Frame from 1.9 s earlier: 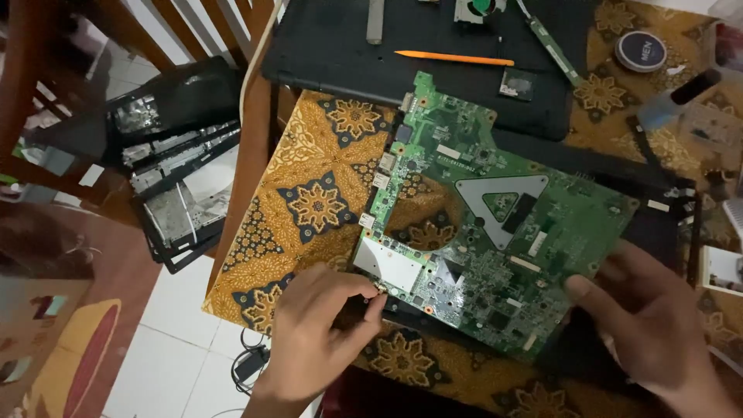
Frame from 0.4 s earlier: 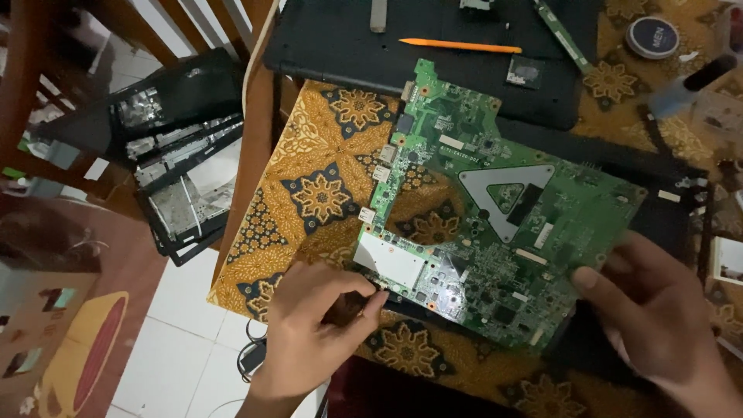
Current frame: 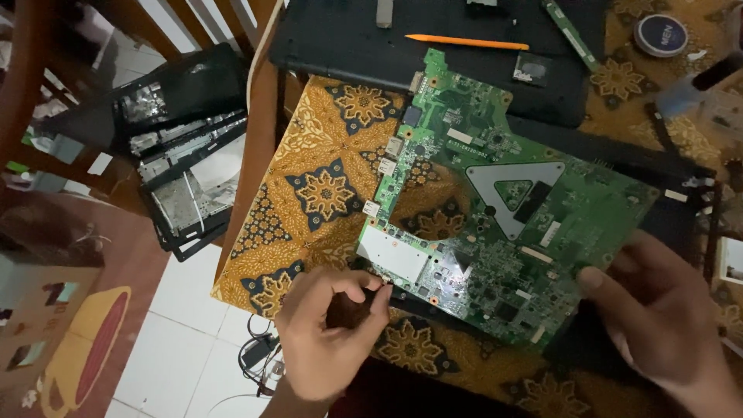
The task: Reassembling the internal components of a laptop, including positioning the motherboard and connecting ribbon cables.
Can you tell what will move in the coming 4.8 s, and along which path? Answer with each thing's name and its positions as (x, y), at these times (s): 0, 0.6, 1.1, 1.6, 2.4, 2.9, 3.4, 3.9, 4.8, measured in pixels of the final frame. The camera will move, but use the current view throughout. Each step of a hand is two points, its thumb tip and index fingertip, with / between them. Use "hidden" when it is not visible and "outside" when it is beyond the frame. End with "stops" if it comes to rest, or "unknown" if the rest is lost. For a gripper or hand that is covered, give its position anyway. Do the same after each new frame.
green laptop motherboard: (500, 214) (504, 214) (515, 217) (516, 226) (514, 208) (507, 212) (504, 221) (503, 226) (505, 229)
left hand: (386, 287)/(362, 302) (374, 294)/(350, 307) (377, 291)/(346, 299) (373, 292)/(346, 297) (376, 300)/(341, 295) (376, 300)/(341, 296) (375, 302)/(342, 298) (372, 299)/(338, 297) (373, 293)/(340, 298)
right hand: (589, 278)/(590, 221) (589, 276)/(598, 263) (603, 284)/(611, 213) (606, 290)/(619, 209) (600, 273)/(602, 213) (594, 274)/(589, 215) (587, 285)/(594, 225) (584, 288)/(584, 227) (585, 294)/(598, 225)

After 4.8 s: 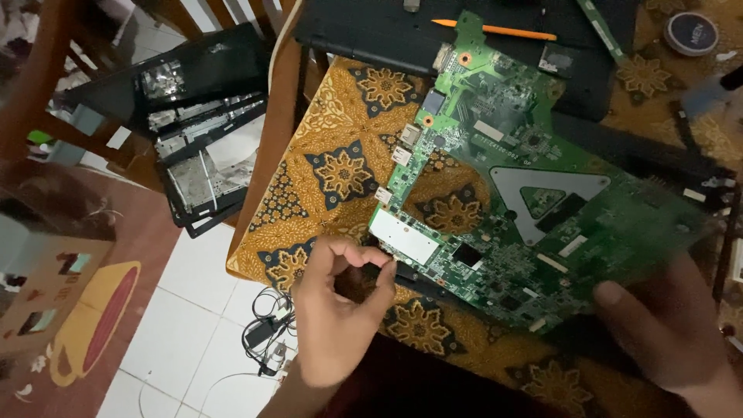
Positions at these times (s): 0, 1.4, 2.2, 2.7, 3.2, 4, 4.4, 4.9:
green laptop motherboard: (521, 217) (593, 180) (536, 202) (540, 208) (539, 209) (533, 215) (532, 228) (537, 206)
left hand: (391, 268)/(360, 269) (401, 267)/(393, 264) (389, 261)/(386, 253) (386, 262)/(385, 257) (381, 263)/(382, 253) (381, 258)/(384, 261) (386, 262)/(379, 280) (386, 265)/(384, 276)
right hand: (600, 283)/(617, 217) (686, 273)/(684, 285) (617, 272)/(647, 282) (602, 273)/(593, 210) (594, 271)/(581, 225) (593, 287)/(595, 267) (597, 299)/(624, 234) (597, 279)/(575, 228)

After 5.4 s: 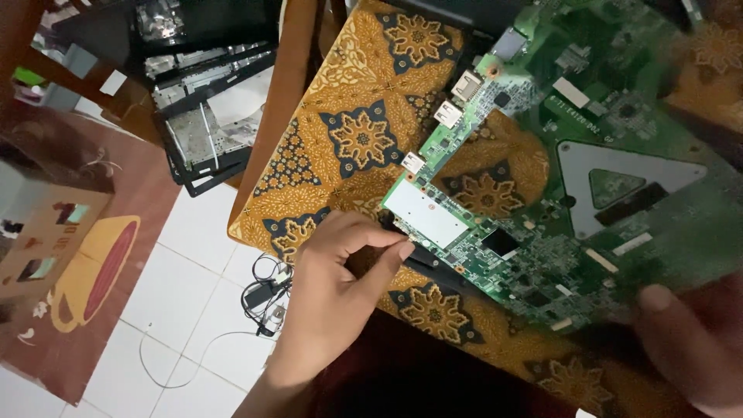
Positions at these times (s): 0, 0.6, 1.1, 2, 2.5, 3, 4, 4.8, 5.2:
small white cable connector: (410, 239) (410, 240) (410, 240) (411, 244) (410, 244) (410, 249) (409, 255) (412, 248) (409, 247)
right hand: (647, 282)/(638, 281) (640, 292)/(672, 356) (634, 281)/(594, 257) (643, 274)/(641, 224) (646, 284)/(673, 188) (647, 285)/(666, 209) (651, 286)/(655, 208) (643, 278)/(652, 208) (661, 279)/(662, 210)

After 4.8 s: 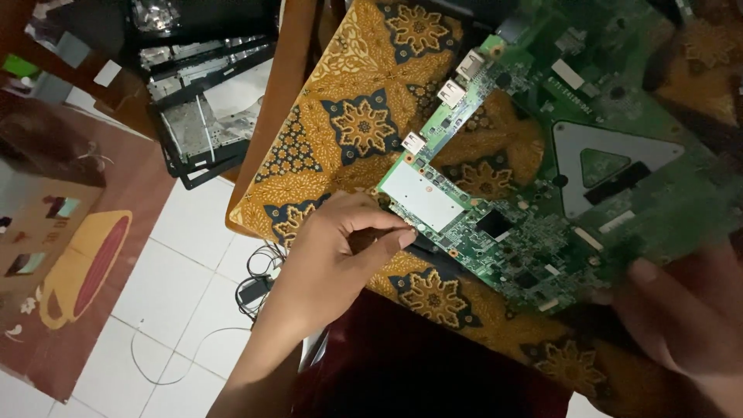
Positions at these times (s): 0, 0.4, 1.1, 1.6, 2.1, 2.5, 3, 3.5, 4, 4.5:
green laptop motherboard: (571, 182) (582, 182) (582, 194) (582, 204) (579, 194) (582, 191) (569, 176) (571, 175) (576, 177) (579, 180)
right hand: (635, 259)/(644, 192) (651, 261)/(653, 196) (654, 270)/(658, 214) (645, 274)/(649, 317) (645, 271)/(627, 251) (645, 274)/(639, 245) (639, 255)/(633, 199) (638, 257)/(633, 205) (647, 254)/(643, 192) (650, 264)/(658, 189)

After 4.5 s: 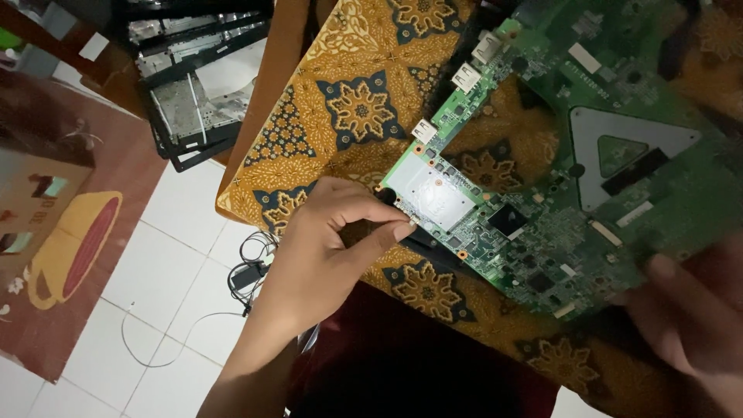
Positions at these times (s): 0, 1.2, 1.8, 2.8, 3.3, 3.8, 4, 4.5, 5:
small white cable connector: (412, 222) (411, 224) (410, 227) (409, 222) (411, 220) (409, 220) (406, 218) (399, 213) (398, 213)
left hand: (408, 227)/(412, 227) (404, 232)/(410, 224) (405, 233)/(410, 226) (410, 234)/(406, 218) (409, 253)/(395, 224) (409, 219)/(402, 225) (403, 217)/(401, 228) (394, 217)/(393, 220) (393, 220)/(390, 221)
right hand: (656, 263)/(669, 185) (654, 262)/(666, 183) (655, 264)/(661, 189) (646, 250)/(641, 189) (653, 241)/(648, 174) (652, 252)/(655, 179) (651, 255)/(654, 184) (631, 262)/(628, 207) (627, 263)/(634, 208)

